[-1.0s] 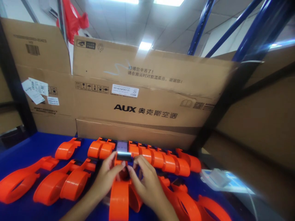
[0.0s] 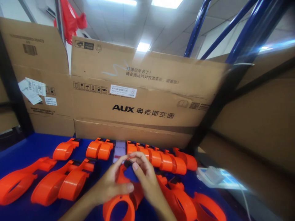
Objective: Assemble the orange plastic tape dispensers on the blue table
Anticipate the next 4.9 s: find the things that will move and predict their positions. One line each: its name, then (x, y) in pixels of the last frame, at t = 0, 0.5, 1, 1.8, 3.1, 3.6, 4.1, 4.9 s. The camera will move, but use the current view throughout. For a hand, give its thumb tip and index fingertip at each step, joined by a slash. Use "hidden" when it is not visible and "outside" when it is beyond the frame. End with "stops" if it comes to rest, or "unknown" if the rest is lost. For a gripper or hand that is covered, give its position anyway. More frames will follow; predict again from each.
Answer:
orange tape dispenser: (120, 196) (118, 199) (103, 175) (98, 167) hidden (116, 187) (126, 178) (133, 180)
orange tape dispenser: (138, 195) (138, 195) (127, 191) (134, 182) (134, 182) (134, 182) hidden hidden
blue plastic cover piece: (130, 174) (114, 156) (101, 143) (94, 138) hidden (113, 153) (115, 154) (117, 157)
left hand: (131, 181)/(131, 154) (130, 170)/(132, 155) (102, 142)/(113, 141) (94, 136)/(104, 135) unknown
right hand: (134, 162)/(131, 155) (131, 161)/(131, 158) (123, 182)/(123, 177) outside (113, 198)/(105, 201) (135, 169)/(127, 160) (136, 161)/(133, 156) (139, 162)/(135, 155)

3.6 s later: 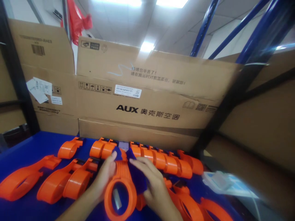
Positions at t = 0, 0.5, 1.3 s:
orange tape dispenser: (121, 189) (131, 180) (138, 182)
blue plastic cover piece: (118, 153) (119, 155) (121, 158)
right hand: (140, 171)/(131, 161) (140, 163)/(137, 157) (144, 164)/(140, 157)

